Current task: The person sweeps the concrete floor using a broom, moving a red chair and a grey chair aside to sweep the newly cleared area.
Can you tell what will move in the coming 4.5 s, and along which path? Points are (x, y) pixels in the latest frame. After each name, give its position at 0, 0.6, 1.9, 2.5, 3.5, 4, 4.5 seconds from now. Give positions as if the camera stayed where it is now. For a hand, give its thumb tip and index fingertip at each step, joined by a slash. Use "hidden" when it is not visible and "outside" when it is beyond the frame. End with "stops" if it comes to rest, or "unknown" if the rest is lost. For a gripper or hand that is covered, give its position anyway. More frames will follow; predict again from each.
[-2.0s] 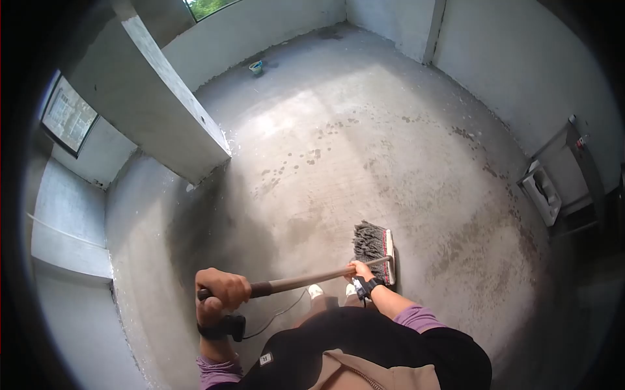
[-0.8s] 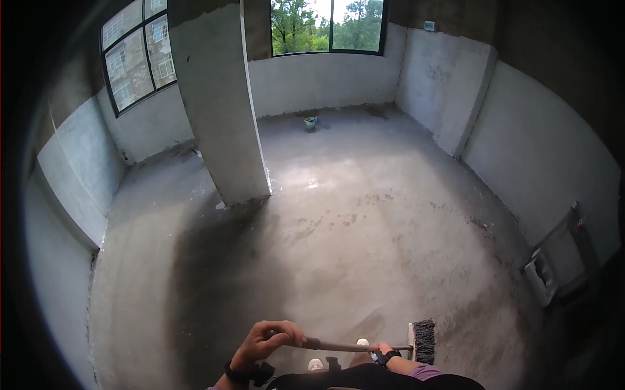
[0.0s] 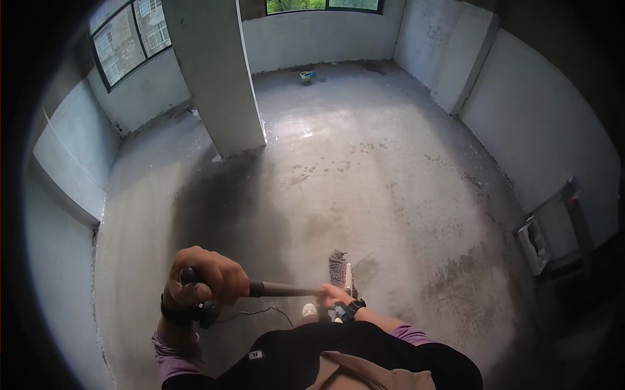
long-handled broom with grey string head: (308, 292) (371, 325) (220, 346) (230, 355) (318, 365) (208, 311) (158, 293)
left hand: (202, 293)/(213, 298) (316, 308)/(313, 311) (119, 351)/(126, 355) outside (229, 366)/(229, 366) (109, 302)/(118, 310) (72, 314)/(81, 322)
right hand: (319, 286)/(317, 290) (394, 324)/(393, 326) (266, 329)/(267, 333) (263, 328)/(263, 331) (350, 352)/(350, 354) (246, 306)/(246, 308) (184, 289)/(184, 290)

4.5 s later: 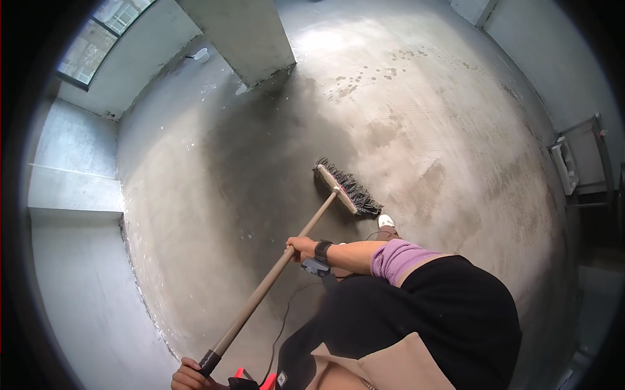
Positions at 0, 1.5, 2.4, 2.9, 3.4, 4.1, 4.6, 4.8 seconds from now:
long-handled broom with grey string head: (279, 266) (373, 197) (232, 225) (314, 145) (371, 130) (231, 140) (201, 125) (233, 104)
left hand: outside (277, 240)/(284, 240) (139, 323)/(154, 327) (209, 138)/(210, 149) (277, 111)/(281, 117) (128, 156)/(132, 166) (96, 144)/(102, 157) (127, 102)/(132, 116)
right hand: (287, 243)/(288, 244) (388, 186)/(388, 189) (264, 205)/(266, 209) (339, 152)/(339, 154) (394, 142)/(393, 145) (269, 149)/(268, 151) (225, 145)/(225, 145) (256, 126)/(255, 127)

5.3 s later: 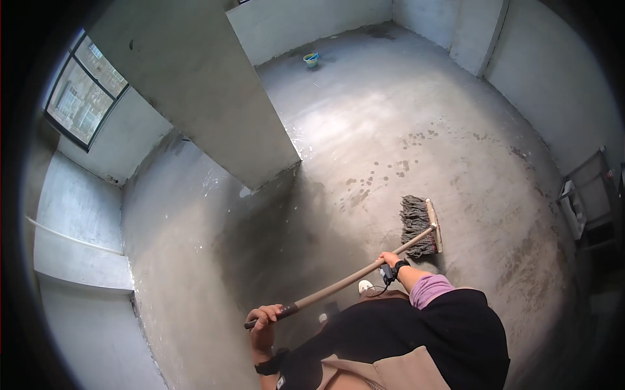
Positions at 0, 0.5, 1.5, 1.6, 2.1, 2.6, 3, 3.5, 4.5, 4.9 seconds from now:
long-handled broom with grey string head: (359, 274) (387, 281) (231, 294) (233, 295) (314, 233) (311, 228) (234, 284) (183, 330) (360, 294) (337, 311)
left hand: (264, 320)/(269, 323) (305, 316)/(312, 308) (152, 337)/(146, 333) (158, 344)/(153, 341) (239, 280)/(236, 278) (241, 266)/(238, 267) (180, 336)/(181, 340) (117, 375)/(121, 376) (262, 318)/(265, 315) (242, 344)/(243, 344)
right hand: (380, 254)/(378, 258) (408, 268)/(407, 268) (254, 295)/(254, 291) (255, 292)/(256, 291) (337, 227)/(337, 228) (338, 216)/(339, 216) (263, 274)/(262, 271) (205, 317)/(205, 319) (395, 275)/(392, 277) (374, 287)/(375, 290)

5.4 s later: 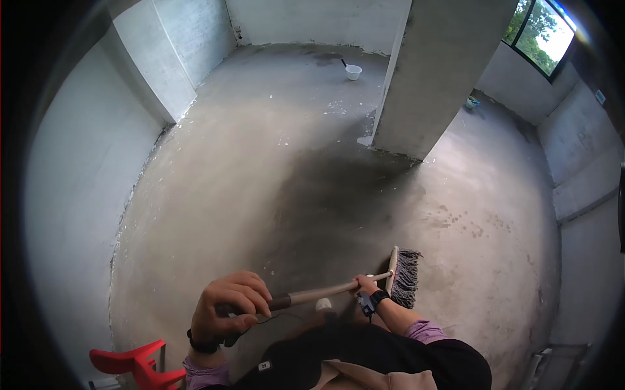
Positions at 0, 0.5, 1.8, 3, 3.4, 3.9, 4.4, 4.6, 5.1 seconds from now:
long-handled broom with grey string head: (337, 289) (292, 310) (424, 383) outside outside outside outside outside outside
left hand: (257, 325)/(254, 321) outside outside unknown
right hand: (355, 276)/(356, 277) (301, 274)/(304, 277) (422, 374)/(421, 375) (337, 378)/(339, 381) (402, 388)/(401, 389) outside outside outside outside

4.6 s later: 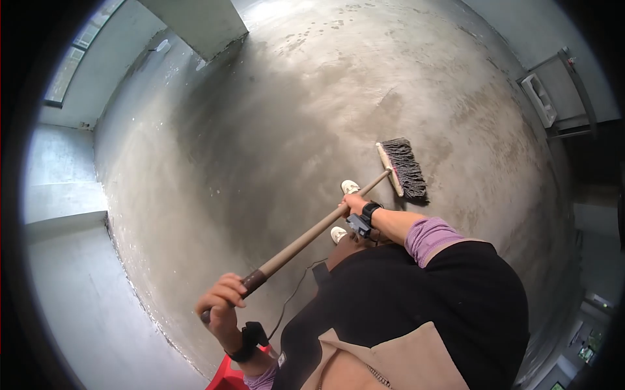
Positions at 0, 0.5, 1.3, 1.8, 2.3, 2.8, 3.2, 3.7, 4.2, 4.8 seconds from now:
long-handled broom with grey string head: (328, 221) (279, 288) (451, 214) (483, 236) (452, 271) (398, 346) (442, 332) (497, 269) (510, 281) (477, 320)
left hand: (221, 308)/(230, 312) outside (451, 248)/(443, 258) (487, 248)/(488, 248) (451, 342)/(449, 340) outside outside (507, 326)/(498, 328) (518, 310)/(514, 311) outside
right hand: (342, 199)/(342, 200) (278, 247)/(281, 247) (438, 198)/(438, 202) (473, 228)/(471, 231) (444, 239)/(444, 242) (371, 297)/(373, 297) (396, 290)/(397, 290) (477, 245)/(474, 248) (499, 263)/(497, 263) (457, 286)/(457, 287)

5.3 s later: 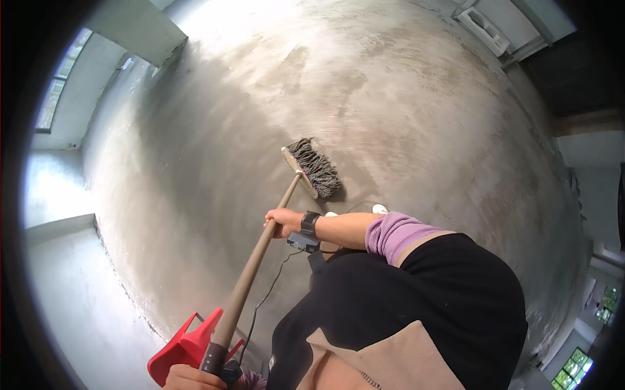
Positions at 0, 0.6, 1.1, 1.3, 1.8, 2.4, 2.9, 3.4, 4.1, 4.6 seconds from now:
long-handled broom with grey string head: (260, 250) (372, 201) (456, 216) (460, 227) (457, 250) (440, 326) (506, 288) (511, 249) (497, 288) (478, 352)
left hand: outside (275, 318)/(266, 310) (423, 211)/(421, 220) (461, 228)/(455, 232) (476, 310)/(469, 308) outside (560, 373)/(548, 371) (527, 281)/(523, 284) (510, 333)/(510, 330) outside
right hand: (267, 217)/(268, 218) (360, 185)/(357, 190) (454, 208)/(450, 210) (455, 220)/(453, 220) (449, 226)/(449, 228) (393, 267)/(396, 269) (457, 239)/(458, 240) (494, 226)/(495, 230) (491, 258)/(491, 262) (452, 295)/(457, 295)

